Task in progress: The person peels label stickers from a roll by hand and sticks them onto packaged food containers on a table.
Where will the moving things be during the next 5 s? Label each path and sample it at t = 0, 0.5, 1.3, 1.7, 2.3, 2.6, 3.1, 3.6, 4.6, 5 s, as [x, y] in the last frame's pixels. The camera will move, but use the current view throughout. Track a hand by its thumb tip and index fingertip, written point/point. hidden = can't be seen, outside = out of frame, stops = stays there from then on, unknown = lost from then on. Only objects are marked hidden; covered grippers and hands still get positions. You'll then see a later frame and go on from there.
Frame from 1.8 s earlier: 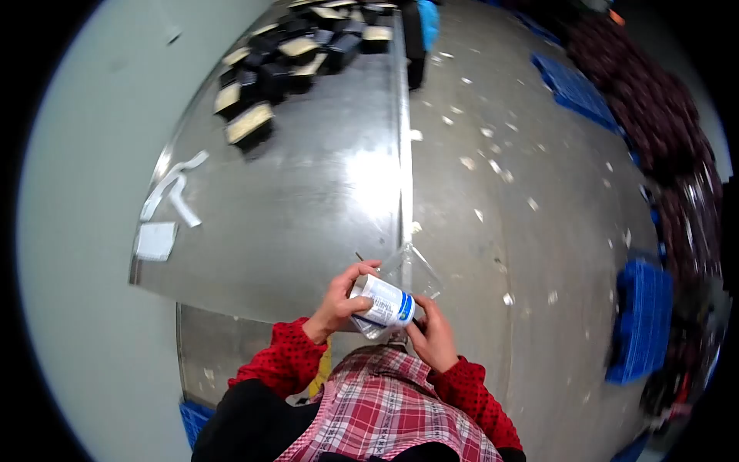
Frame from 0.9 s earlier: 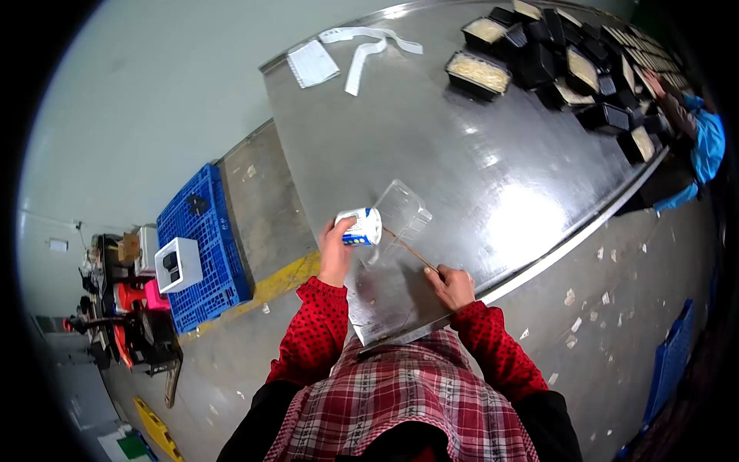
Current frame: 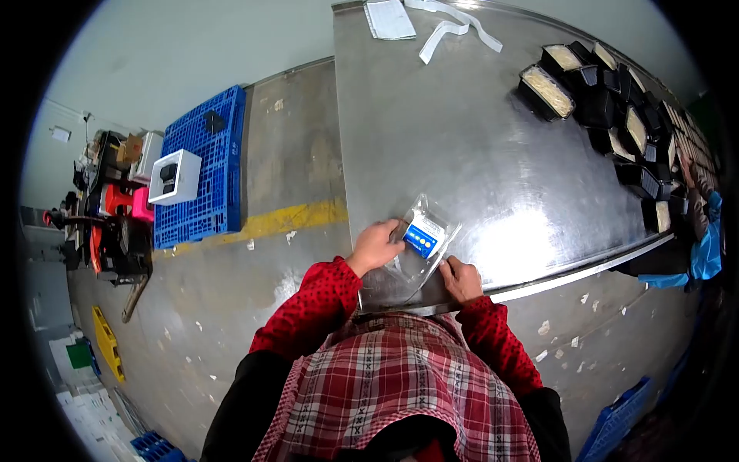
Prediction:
roll of blue and white labels on backing strip: [423, 237] [421, 242] [416, 242] [424, 262] [474, 417] [548, 447] [608, 434] [645, 414] [682, 378] [694, 355]
clear plastic tray: [427, 222] [423, 227] [420, 231] [439, 295] [507, 449] outside [633, 440] [666, 417] [696, 373] [704, 350]
thin wooden stick: [440, 259] [442, 261] [436, 259] [419, 226] [436, 424] [542, 437] [612, 415] [650, 399] [682, 368] [691, 346]
left hand: [398, 234]/[394, 215] [397, 238]/[396, 230] [395, 241]/[396, 235] [406, 240]/[412, 236] [529, 395]/[525, 393] [560, 422]/[549, 434] [619, 422]/[608, 423] [649, 411]/[643, 410] [683, 374]/[680, 372] [693, 350]/[691, 349]
right hand: [440, 264]/[449, 270] [446, 268]/[456, 276] [429, 262]/[432, 260] [430, 316]/[424, 313] [493, 436]/[498, 423] outside/[544, 459] [604, 441]/[615, 438] [640, 418]/[647, 416] [681, 381]/[685, 376] [697, 356]/[698, 355]

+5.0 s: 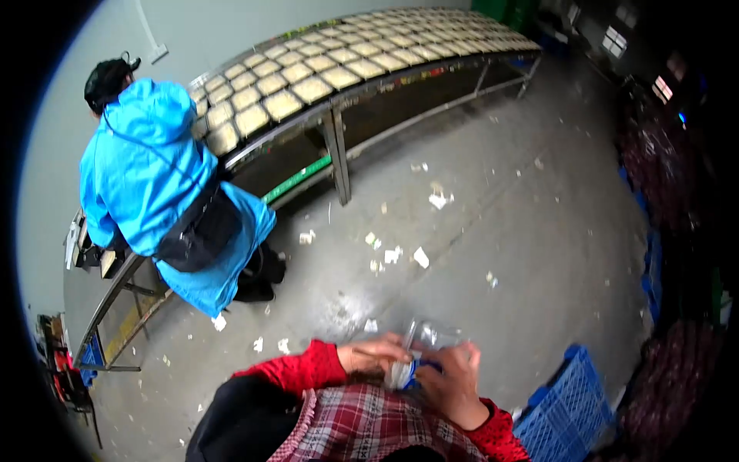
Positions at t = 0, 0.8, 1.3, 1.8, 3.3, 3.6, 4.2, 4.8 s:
roll of blue and white labels on backing strip: [410, 373] [463, 157] [468, 102] [477, 90] [426, 147] [483, 90] [569, 69] [569, 38]
clear plastic tray: [430, 344] [454, 153] [455, 109] [465, 90] hidden hidden hidden hidden
thin wooden stick: [372, 355] [429, 169] [451, 123] [464, 100] hidden hidden hidden hidden
left hand: [406, 357]/[419, 351] [448, 156]/[449, 163] [458, 111]/[454, 120] [468, 90]/[461, 97] [414, 170]/[415, 164] [466, 121]/[465, 116] [497, 100]/[492, 102] [574, 19]/[574, 19]
right hand: [419, 376]/[419, 372] [473, 155]/[470, 148] [477, 91]/[477, 88] [490, 90]/[486, 87] [448, 129]/[448, 126] [513, 66]/[513, 65] [623, 49]/[628, 49] [608, 41]/[608, 42]

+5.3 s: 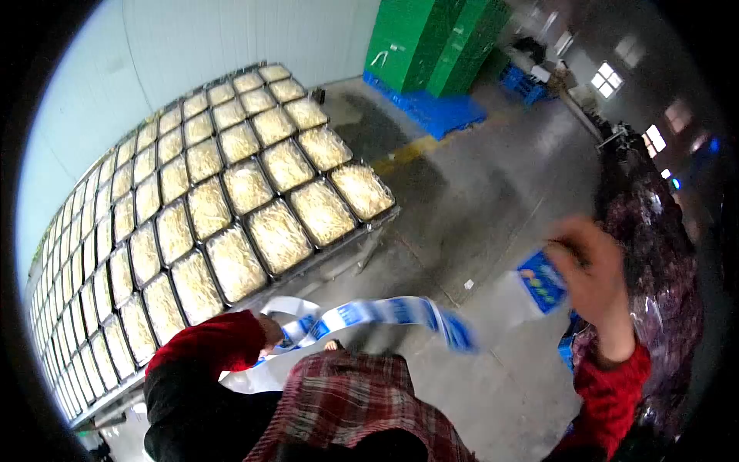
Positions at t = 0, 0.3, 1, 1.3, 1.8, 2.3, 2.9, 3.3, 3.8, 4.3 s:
roll of blue and white labels on backing strip: [381, 312] [390, 228] [359, 241] [335, 244] [331, 262] [349, 234] [344, 204] [339, 223] [345, 222] [346, 228]
left hand: [284, 329]/[286, 318] [391, 246]/[388, 241] [362, 256]/[368, 253] [336, 263]/[345, 257] [325, 260]/[335, 256] [337, 221]/[344, 222] [362, 223]/[354, 209] [338, 217]/[340, 213] [340, 225]/[342, 224] [338, 231]/[336, 228]
right hand: [553, 245]/[554, 237] [387, 203]/[377, 192] [356, 216]/[339, 198] [331, 221]/[315, 204] [345, 250]/[334, 248] [362, 229]/[353, 225] [344, 186]/[340, 179] [349, 219]/[333, 202] [344, 210]/[337, 208] [340, 209]/[340, 213]

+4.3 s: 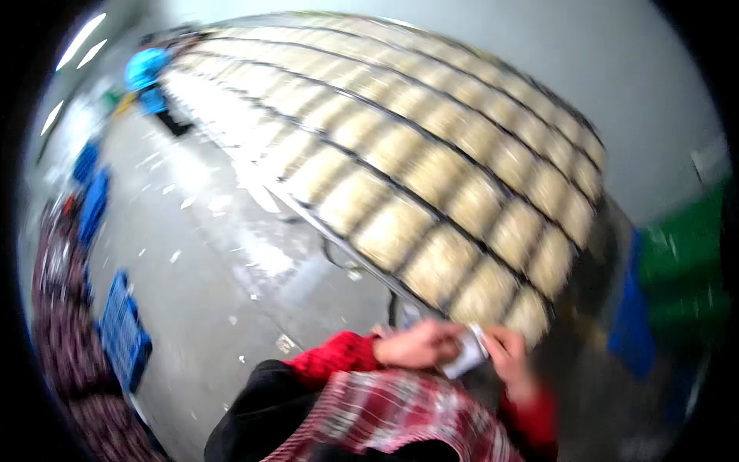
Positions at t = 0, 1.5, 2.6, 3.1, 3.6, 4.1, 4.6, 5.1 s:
roll of blue and white labels on backing strip: [464, 351] [463, 345] [439, 329] [428, 338] [427, 346] [468, 306] [481, 265] [499, 307]
blue and white label sticker: hidden hidden [457, 334] [514, 274] [484, 292] stops
blue and white label sticker: hidden hidden hidden hidden [450, 317] [509, 251] [521, 221] [527, 224]
left hand: [456, 349]/[460, 343] [464, 335]/[463, 342] [448, 339]/[446, 335] [421, 357]/[418, 353] [426, 342]/[426, 330] [462, 313]/[460, 311] [474, 273]/[474, 268] [501, 300]/[498, 297]
right hand: [485, 335]/[481, 335] [523, 329]/[529, 311] [456, 339]/[460, 323] [521, 266]/[528, 259] [459, 317]/[465, 300] [515, 245]/[520, 243] [514, 230]/[525, 214] [526, 273]/[529, 265]

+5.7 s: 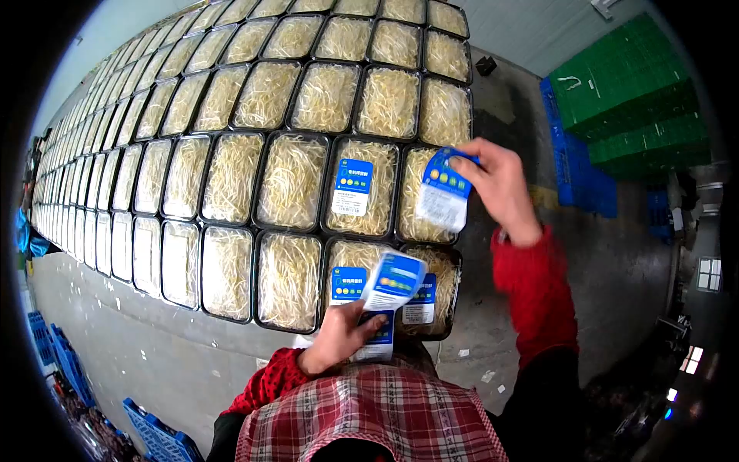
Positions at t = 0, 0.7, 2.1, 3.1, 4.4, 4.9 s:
roll of blue and white labels on backing strip: [387, 293] [362, 308] [355, 238] [330, 196] [357, 142] [346, 159]
blue and white label sticker: [446, 188] [425, 196] stops
blue and white label sticker: hidden [379, 263] [436, 109] stops
blue and white label sticker: hidden hidden [358, 177] [378, 102] stops
left hand: [381, 318]/[380, 304] [356, 287]/[355, 272] [357, 242]/[352, 241] [331, 199]/[323, 206] [353, 147]/[353, 139] [349, 147]/[342, 155]
right hand: [441, 180]/[438, 174] [375, 268]/[376, 248] [365, 138]/[365, 131] [373, 106]/[384, 80] [418, 53]/[422, 34] [381, 62]/[378, 56]

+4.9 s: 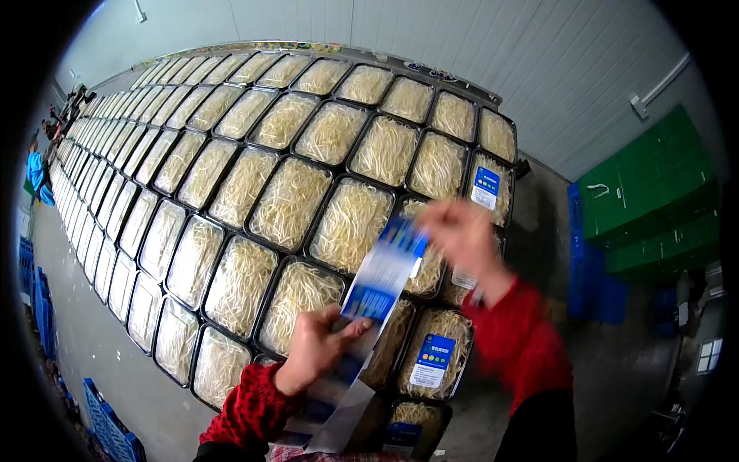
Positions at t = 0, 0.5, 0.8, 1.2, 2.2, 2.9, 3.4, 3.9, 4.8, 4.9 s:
roll of blue and white labels on backing strip: [358, 329] [336, 303] [313, 341] [301, 305] [269, 356] [252, 434] [192, 457] [197, 440] [184, 441] [181, 434]
blue and white label sticker: [395, 248] [433, 165] stops
blue and white label sticker: hidden hidden [339, 275] [381, 127] [373, 146] stops
blue and white label sticker: hidden hidden hidden hidden [331, 217] [336, 232] stops
blue and white label sticker: hidden hidden hidden hidden hidden [260, 410] [280, 321] [272, 326] stops
blue and white label sticker: hidden hidden hidden hidden hidden hidden hidden [200, 445] [223, 427] [223, 427]
left hand: [364, 320]/[355, 321] [333, 305]/[336, 290] [328, 295]/[323, 278] [302, 304]/[303, 299] [266, 358]/[257, 365] [258, 429]/[253, 421] outside [202, 447]/[200, 440] [195, 456]/[190, 449] [194, 456]/[190, 450]
right hand: [420, 228]/[418, 218] [422, 172]/[430, 147] [346, 275]/[343, 261] [382, 121]/[388, 117] [328, 213]/[342, 199] [255, 410]/[254, 399] [274, 323]/[287, 296] [211, 443]/[212, 432] [206, 455]/[205, 444] [200, 454]/[199, 446]

